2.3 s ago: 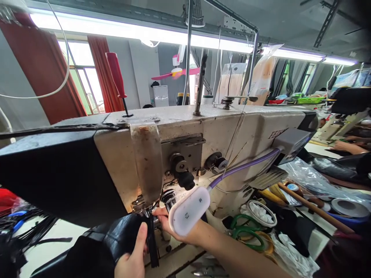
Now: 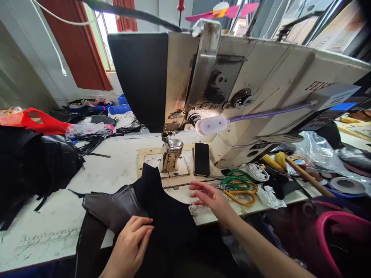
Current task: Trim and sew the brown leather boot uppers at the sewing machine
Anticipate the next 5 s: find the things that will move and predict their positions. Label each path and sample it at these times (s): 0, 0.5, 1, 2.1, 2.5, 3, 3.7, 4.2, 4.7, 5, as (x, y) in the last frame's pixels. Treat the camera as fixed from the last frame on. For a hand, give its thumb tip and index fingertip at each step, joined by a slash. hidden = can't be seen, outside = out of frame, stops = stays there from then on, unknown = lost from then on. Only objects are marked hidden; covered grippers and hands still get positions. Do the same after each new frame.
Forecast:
brown and black leather boot upper: (139, 220) (139, 212) (139, 211) (152, 224) (154, 225) (152, 222) (142, 222) (138, 221) (135, 218) (133, 216)
scissors with yellow and green handles: (235, 192) (232, 193) (234, 249) (209, 230) (211, 226) (213, 228) (210, 234) (200, 236) (202, 235) (195, 232)
left hand: (149, 232)/(156, 229) (152, 223)/(156, 227) (165, 218)/(170, 216) (178, 225)/(186, 224) (187, 219)/(189, 218) (189, 208)/(186, 213) (187, 205)/(185, 208) (185, 198)/(184, 201) (181, 186)/(181, 187) (181, 185)/(180, 187)
right hand: (198, 189)/(192, 183) (247, 194)/(234, 184) (223, 251)/(227, 240) (215, 241)/(219, 226) (213, 225)/(218, 215) (209, 228)/(214, 213) (192, 238)/(199, 213) (181, 240)/(189, 217) (180, 237)/(193, 219) (174, 236)/(187, 216)

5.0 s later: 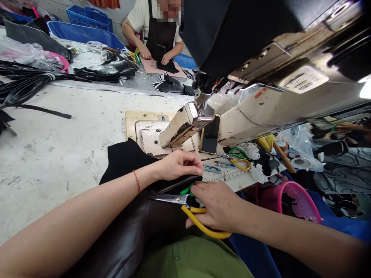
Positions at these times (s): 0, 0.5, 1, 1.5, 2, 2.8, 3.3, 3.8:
brown and black leather boot upper: (132, 220) (133, 218) (119, 222) (116, 230) (109, 233) (85, 237) (94, 231) (117, 227)
scissors with yellow and green handles: (188, 202) (186, 201) (184, 198) (180, 197) (168, 196) (135, 194) (132, 186) (173, 190)
thin leather offcut strip: (177, 184) (174, 177) (165, 186) (168, 181) (155, 192) (150, 179) (140, 159) (115, 171)
left hand: (206, 173)/(200, 174) (200, 162)/(195, 163) (150, 205)/(150, 198) (150, 205)/(148, 197) (149, 202)/(150, 194) (150, 180)/(152, 176) (84, 200)/(86, 198) (83, 206)/(87, 193)
right hand: (185, 226)/(197, 200) (183, 223)/(193, 199) (180, 220)/(190, 195) (177, 216)/(189, 195) (165, 220)/(179, 193) (132, 216)/(144, 183) (123, 206)/(147, 186) (164, 210)/(176, 191)

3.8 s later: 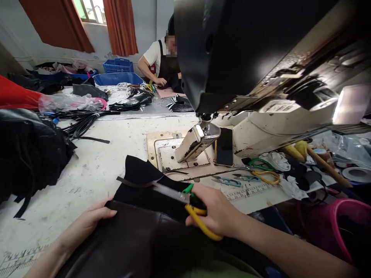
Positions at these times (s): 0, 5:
brown and black leather boot upper: (145, 232) (154, 221)
scissors with yellow and green handles: (190, 202) (241, 222)
right hand: (183, 219)/(194, 203) (231, 243)/(221, 216)

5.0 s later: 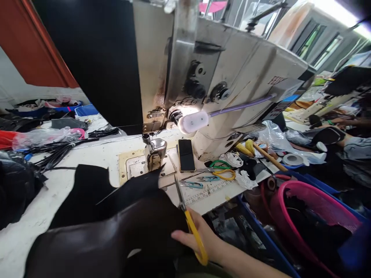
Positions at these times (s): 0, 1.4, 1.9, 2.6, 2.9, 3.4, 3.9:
brown and black leather boot upper: (110, 228) (131, 207) (120, 225) (117, 229) (119, 229) (120, 225) (118, 229)
scissors with yellow and green handles: (188, 215) (208, 257) (202, 265) (201, 266) (201, 260) (195, 258) (194, 256)
right hand: (175, 233)/(176, 214) (205, 243)/outside (202, 243)/outside (200, 244)/outside (201, 243)/outside (194, 240)/outside (194, 238)/outside

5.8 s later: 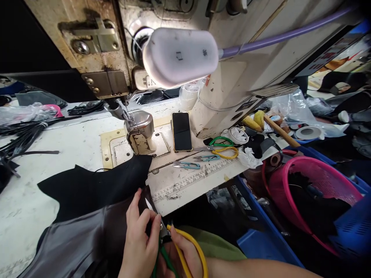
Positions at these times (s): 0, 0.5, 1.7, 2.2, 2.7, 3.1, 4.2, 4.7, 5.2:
brown and black leather boot upper: (96, 216) (93, 216) (84, 239) (63, 219) (80, 208) (85, 212) (88, 212) (89, 212) (96, 210)
scissors with yellow and green handles: (166, 234) (164, 218) (171, 182) (98, 170) hidden (146, 266) outside outside (129, 276)
left hand: (156, 217)/(156, 225) (154, 219)/(155, 230) (155, 246)/(160, 246) unknown
right hand: (173, 223)/(162, 271) (169, 204)/(163, 242) (156, 198)/(166, 186) (104, 181)/(101, 178) outside (151, 253)/outside (123, 272)/outside outside (131, 255)/outside

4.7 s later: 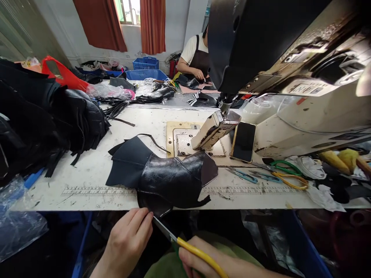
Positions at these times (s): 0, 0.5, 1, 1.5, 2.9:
scissors with yellow and green handles: (177, 242) (177, 243) (178, 248) (175, 246) (169, 242)
left hand: (149, 220)/(154, 215) (144, 220)/(149, 216) (142, 223)/(148, 219) (143, 220)/(150, 220) (145, 228)/(156, 226)
right hand: (178, 250)/outside (178, 228)/(187, 276) (184, 225)/outside (181, 228)/(179, 276) (177, 228)/outside

